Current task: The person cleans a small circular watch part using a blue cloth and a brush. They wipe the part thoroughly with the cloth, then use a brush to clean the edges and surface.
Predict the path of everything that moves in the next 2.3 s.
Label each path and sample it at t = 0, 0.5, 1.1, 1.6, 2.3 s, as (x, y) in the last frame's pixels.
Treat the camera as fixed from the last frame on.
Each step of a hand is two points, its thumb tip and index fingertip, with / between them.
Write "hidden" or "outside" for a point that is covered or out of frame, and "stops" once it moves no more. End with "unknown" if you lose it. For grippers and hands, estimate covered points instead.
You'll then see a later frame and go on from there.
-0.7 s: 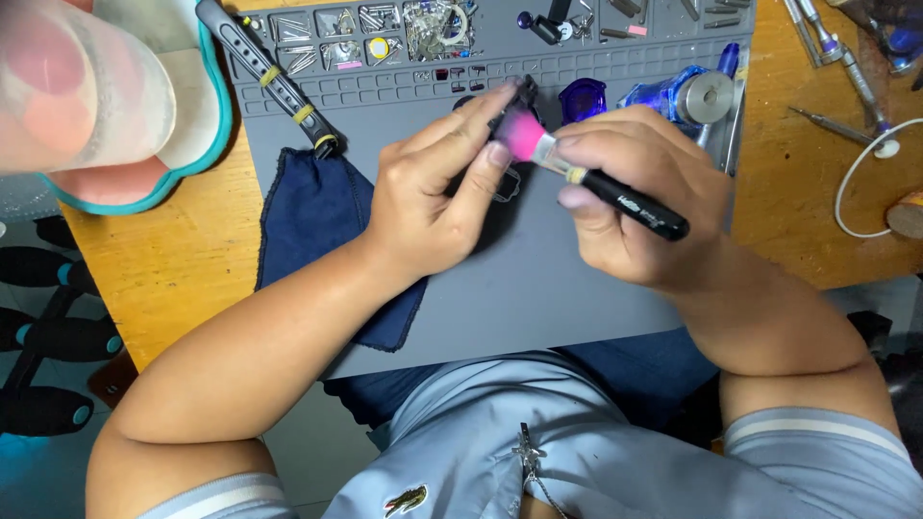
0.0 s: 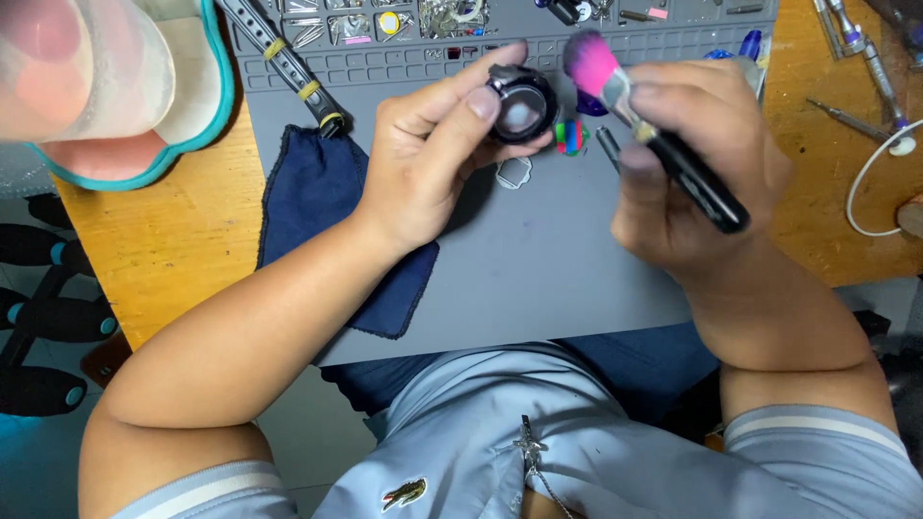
round black watch case: (521, 105) (505, 111) (507, 91) (515, 92) (524, 89)
black-handled brush with pink bristles: (653, 137) (602, 159) (603, 135) (598, 137) (579, 168)
left hand: (489, 101)/(514, 55) (490, 96)/(515, 68) (482, 82)/(520, 43) (493, 86)/(527, 44) (500, 96)/(533, 45)
right hand: (632, 157)/(645, 100) (582, 166)/(573, 131) (580, 139)/(572, 112) (570, 140)/(566, 118) (556, 173)/(549, 144)

